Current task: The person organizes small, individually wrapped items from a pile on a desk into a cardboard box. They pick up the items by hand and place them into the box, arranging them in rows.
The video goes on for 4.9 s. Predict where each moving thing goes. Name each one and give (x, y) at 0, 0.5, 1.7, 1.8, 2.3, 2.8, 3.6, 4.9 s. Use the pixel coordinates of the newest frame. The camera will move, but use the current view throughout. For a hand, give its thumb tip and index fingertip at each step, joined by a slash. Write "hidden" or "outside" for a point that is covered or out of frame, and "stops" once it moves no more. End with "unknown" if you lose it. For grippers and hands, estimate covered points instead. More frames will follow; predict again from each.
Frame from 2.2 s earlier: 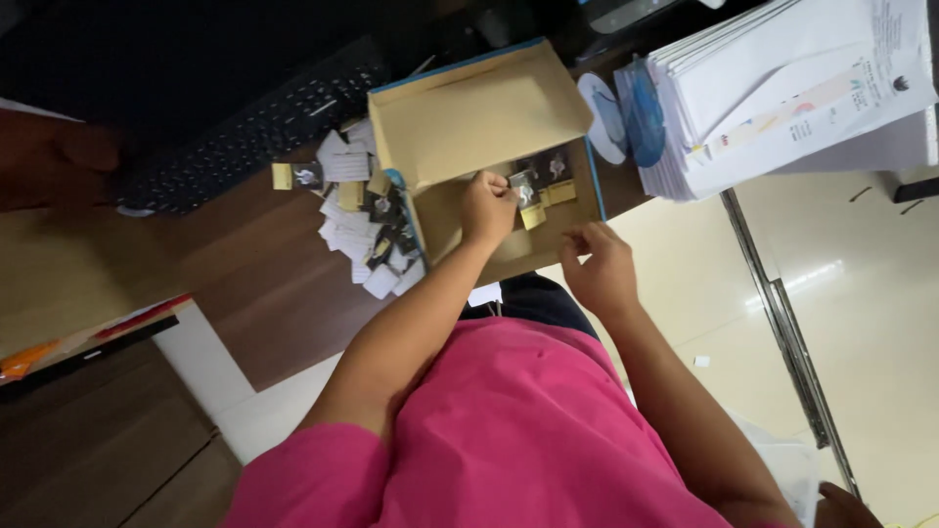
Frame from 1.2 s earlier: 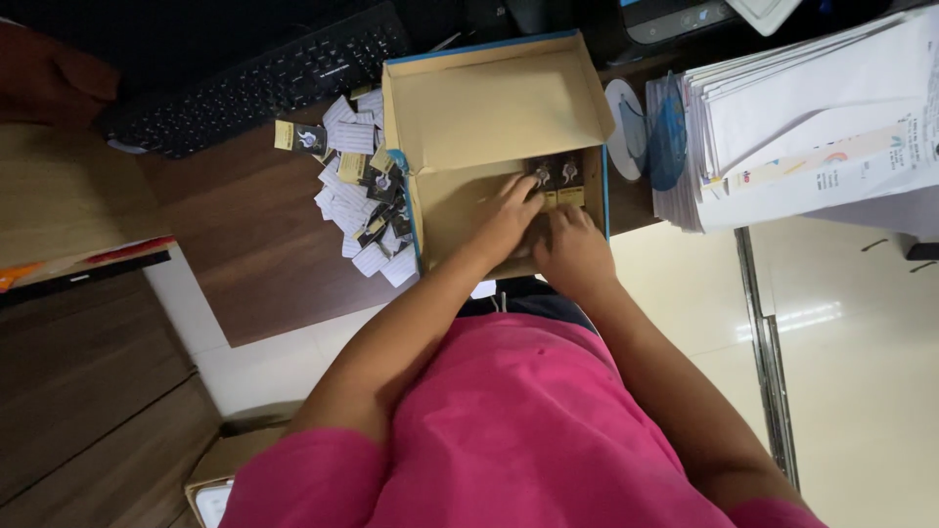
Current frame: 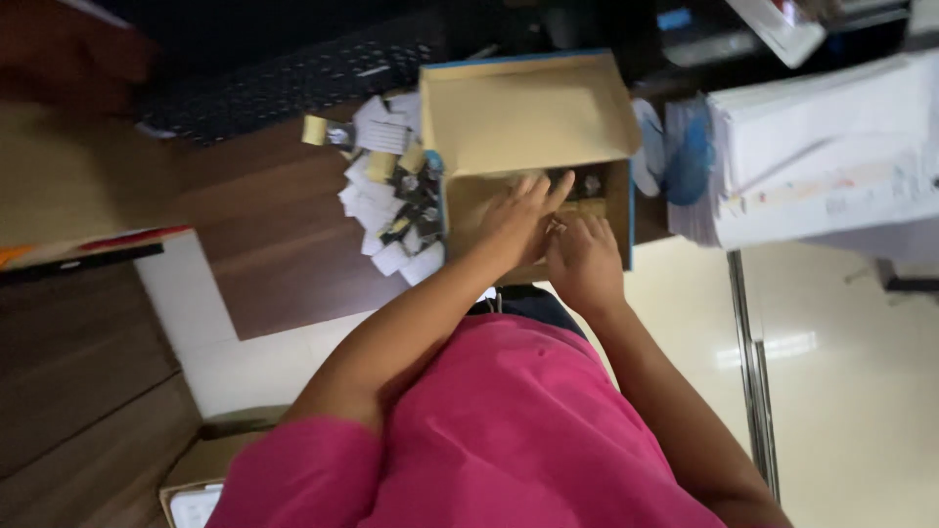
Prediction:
black and gold packet: (330, 132) (321, 154) (557, 214) (558, 225) (570, 198) (576, 190) hidden (595, 188)
left hand: (549, 229)/(563, 179) (316, 169)/(313, 138) (560, 192)/(545, 205) (564, 192)/(549, 205) (576, 209)/(559, 185) (573, 216)/(587, 190) (583, 214)/(598, 187) (412, 185)/(411, 177)
right hand: (556, 242)/(558, 221) (411, 256)/(398, 228) (572, 214)/(556, 222) (582, 219)/(570, 229) (590, 194)/(588, 201) (601, 183)/(607, 191) (609, 220)/(619, 184) (466, 237)/(464, 226)

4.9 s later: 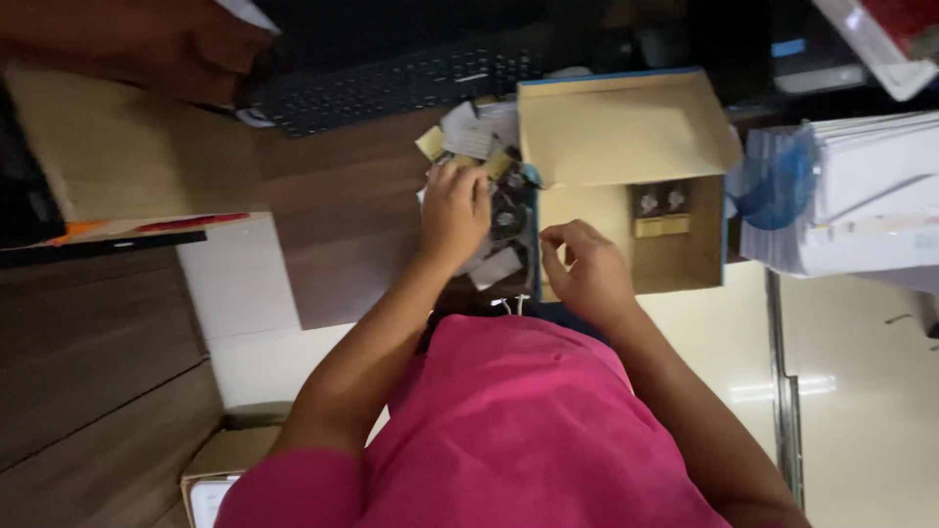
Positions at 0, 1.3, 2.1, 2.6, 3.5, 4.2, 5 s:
left hand: (490, 189)/(490, 182) (639, 241)/(633, 249) (648, 221)/(636, 229) (654, 216)/(641, 213) (630, 261)/(637, 240) (497, 202)/(486, 188) (555, 247)/(551, 246)
right hand: (545, 248)/(545, 237) (657, 252)/(647, 253) (669, 254)/(686, 220) (658, 249)/(669, 236) (645, 253)/(653, 223) (516, 289)/(510, 280) (593, 258)/(580, 258)

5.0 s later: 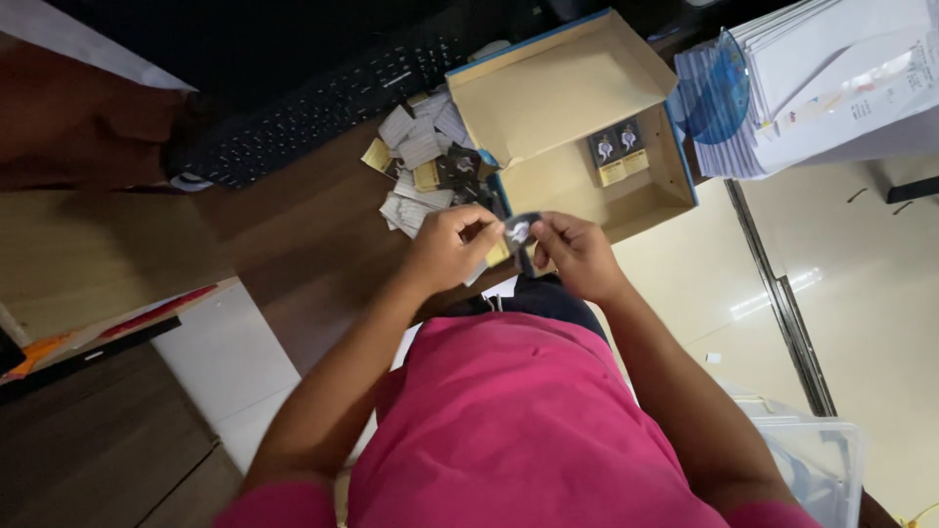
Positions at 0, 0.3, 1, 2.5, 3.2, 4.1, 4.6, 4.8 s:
black and gold packet: (511, 239) (569, 251) (556, 189) (572, 167) (572, 167) (572, 167) hidden hidden
black and gold packet: hidden hidden hidden hidden (395, 155) (559, 189) (578, 171) (575, 175)
left hand: (497, 227)/(494, 227) (557, 243)/(547, 239) (551, 194)/(542, 200) (409, 175)/(412, 162) (388, 163)/(391, 163) (552, 201)/(550, 207) (575, 183)/(563, 192) (574, 182)/(561, 189)
right hand: (539, 226)/(528, 229) (581, 225)/(568, 223) (596, 218)/(608, 177) (494, 235)/(488, 217) (515, 228)/(512, 206) (646, 175)/(634, 179) (607, 191)/(611, 168) (600, 200)/(607, 166)

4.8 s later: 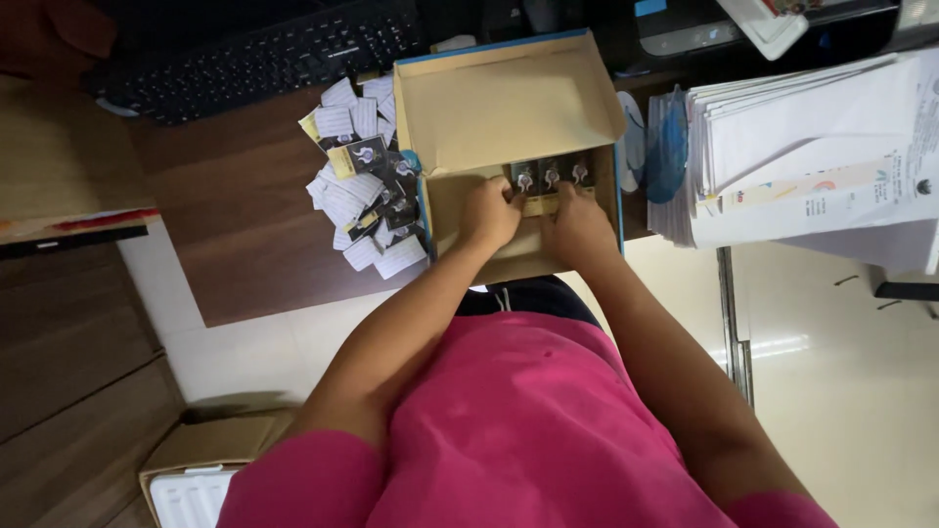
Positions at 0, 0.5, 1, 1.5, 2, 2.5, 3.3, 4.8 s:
black and gold packet: (525, 188) (494, 186) (494, 186) (494, 186) (494, 186) hidden hidden hidden
black and gold packet: (550, 221) (501, 233) (367, 240) hidden hidden hidden hidden hidden
black and gold packet: (357, 157) (357, 157) (351, 157) (344, 158) (474, 216) (534, 182) (522, 182) (538, 179)
left hand: (524, 195)/(510, 199) (416, 205)/(409, 192) (336, 162)/(337, 145) (287, 151)/(290, 153) (435, 231)/(427, 241) (522, 204)/(513, 203) (517, 213)/(528, 182) (369, 163)/(369, 155)
right hand: (543, 219)/(559, 186) (474, 241)/(476, 223) (340, 245)/(345, 234) (301, 188)/(321, 149) (469, 205)/(473, 200) (539, 214)/(548, 183) (548, 219)/(553, 187) (459, 230)/(453, 203)

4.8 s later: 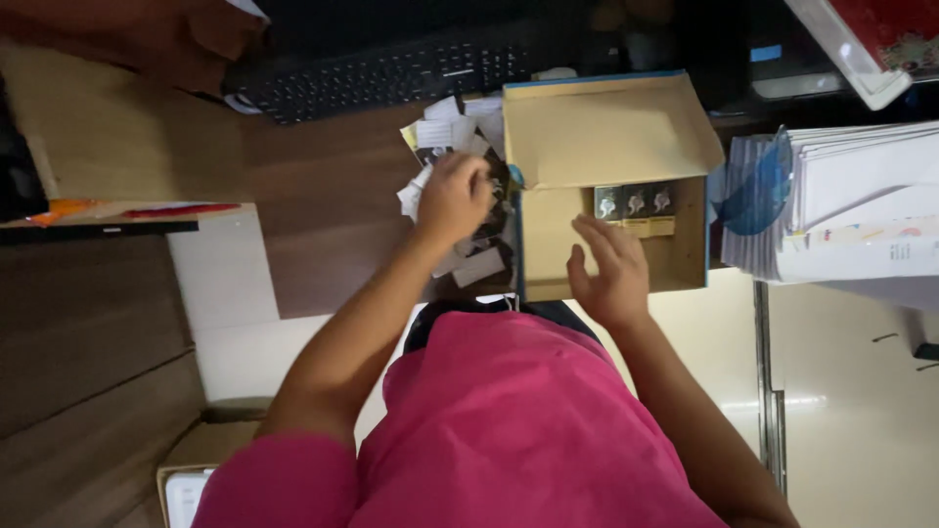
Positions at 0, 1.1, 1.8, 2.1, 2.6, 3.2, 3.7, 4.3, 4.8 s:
black and gold packet: hidden hidden hidden hidden (686, 196) (677, 218) (653, 207) (644, 209) (641, 214)
black and gold packet: hidden hidden (534, 252) (579, 240) (597, 227) (597, 224) (594, 234) hidden hidden
left hand: (487, 175)/(486, 168) (490, 187)/(499, 162) (537, 272)/(541, 253) (585, 222)/(580, 218) (606, 221)/(602, 215) (602, 226)/(598, 221) (599, 231)/(599, 223) (576, 253)/(596, 239) (593, 249)/(593, 246)
right hand: (576, 249)/(577, 222) (496, 281)/(494, 261) (546, 264)/(549, 253) (632, 242)/(622, 238) (640, 211)/(684, 192) (648, 220)/(680, 215) (671, 211)/(661, 207) (639, 209)/(658, 206) (641, 213)/(658, 214)

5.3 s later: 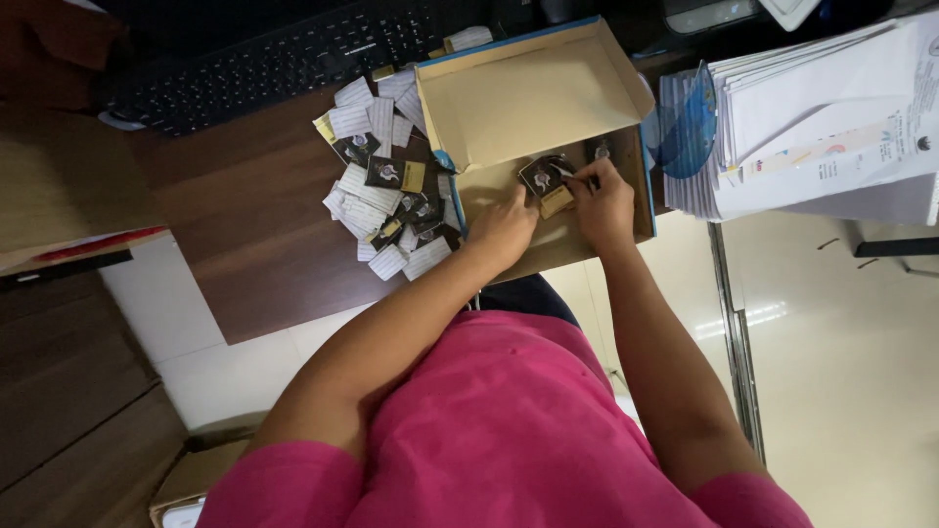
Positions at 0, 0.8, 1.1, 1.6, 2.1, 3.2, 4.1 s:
black and gold packet: hidden (538, 232) (539, 232) (547, 223) (554, 233) (539, 199) (498, 193)
left hand: (526, 221)/(526, 218) (523, 203)/(520, 169) (523, 206)/(521, 169) (528, 202)/(525, 167) (538, 210)/(540, 191) (532, 194)/(517, 185) (501, 202)/(479, 177)
right hand: (569, 178)/(583, 176) (571, 202)/(600, 174) (558, 220)/(599, 168) (564, 208)/(594, 196) (589, 201)/(593, 181) (555, 213)/(559, 217) (558, 221)/(559, 203)

